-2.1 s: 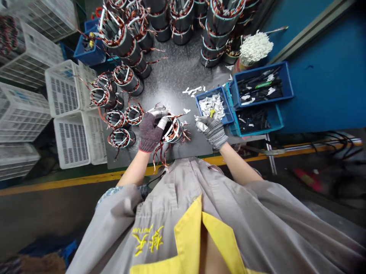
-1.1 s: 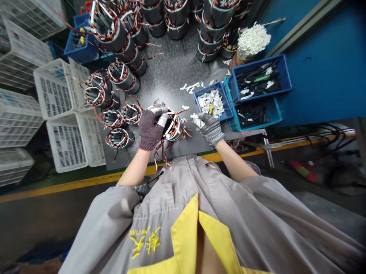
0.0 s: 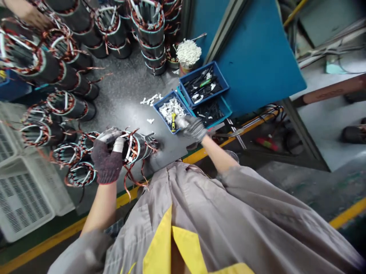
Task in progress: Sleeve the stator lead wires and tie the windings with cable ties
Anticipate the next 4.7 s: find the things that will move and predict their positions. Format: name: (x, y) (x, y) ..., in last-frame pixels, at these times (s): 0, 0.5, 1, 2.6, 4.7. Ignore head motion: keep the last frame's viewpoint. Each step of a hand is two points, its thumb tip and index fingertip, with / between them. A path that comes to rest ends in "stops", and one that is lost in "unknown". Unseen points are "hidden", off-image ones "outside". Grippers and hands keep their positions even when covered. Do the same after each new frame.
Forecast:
right hand: (181, 117)/(182, 121) (207, 113)/(206, 110) (168, 131)/(170, 134) (178, 136)/(176, 136) (100, 100)/(111, 115)

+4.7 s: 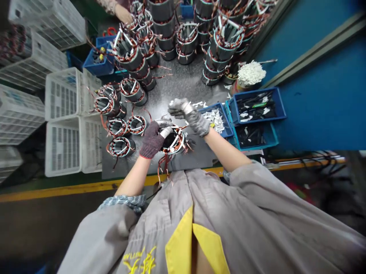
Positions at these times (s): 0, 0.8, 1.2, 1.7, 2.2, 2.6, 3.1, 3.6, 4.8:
wound stator with red lead wires: (174, 141) (171, 140) (170, 138) (169, 141) (166, 143) (171, 140) (169, 142) (171, 140) (149, 143)
left hand: (170, 127)/(170, 123) (160, 126)/(160, 119) (176, 150)/(177, 147) (175, 149)/(175, 140) (157, 136)/(157, 125) (165, 140)/(161, 123) (153, 124)/(150, 113) (163, 136)/(154, 123) (172, 148)/(176, 140)
right hand: (171, 90)/(169, 105) (213, 111)/(213, 114) (183, 148)/(175, 139) (179, 139)/(176, 134) (173, 151)/(170, 143) (176, 141)/(176, 142) (176, 127)/(176, 123) unknown

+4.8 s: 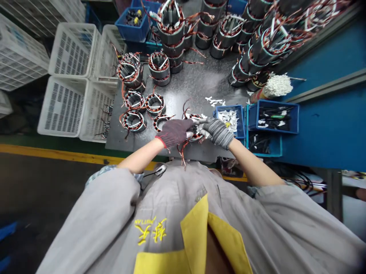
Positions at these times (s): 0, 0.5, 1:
left hand: (188, 133)/(193, 126) (186, 123)/(182, 114) (182, 120)/(187, 109)
right hand: (200, 130)/(197, 130) (191, 133)/(191, 132) (204, 126)/(202, 131)

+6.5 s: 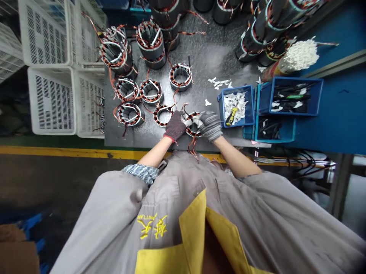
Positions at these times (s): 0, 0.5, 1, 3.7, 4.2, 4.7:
wound stator with red lead wires: (194, 124) (200, 125) (200, 127) (182, 70) stops
left hand: (188, 123)/(184, 115) (199, 119)/(202, 117) (201, 127)/(201, 121) (188, 128)/(186, 121) (186, 129)/(183, 123) (185, 129)/(184, 124)
right hand: (189, 119)/(192, 121) (221, 91)/(217, 104) unknown

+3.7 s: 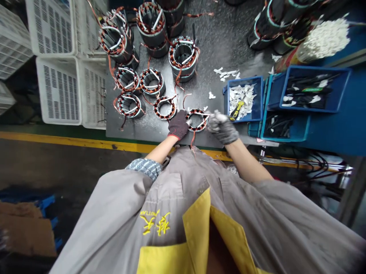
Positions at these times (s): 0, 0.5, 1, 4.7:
wound stator with red lead wires: (197, 120) (193, 120) (196, 122) (330, 178)
left hand: (189, 121)/(187, 113) (186, 121)/(184, 115) (185, 122)/(184, 116) (334, 202)/(314, 184)
right hand: (208, 109)/(209, 120) (181, 111)/(186, 110) (231, 83)/(216, 94) unknown

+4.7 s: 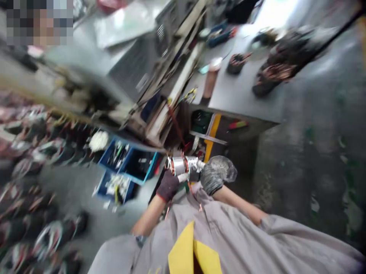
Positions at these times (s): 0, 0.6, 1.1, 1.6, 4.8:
wound stator with red lead wires: (179, 166) (233, 89) (230, 87) (235, 55) hidden
left hand: (193, 175)/(191, 168) (237, 100)/(236, 97) (232, 93)/(234, 85) (237, 66)/(237, 59) (120, 198)/(119, 189)

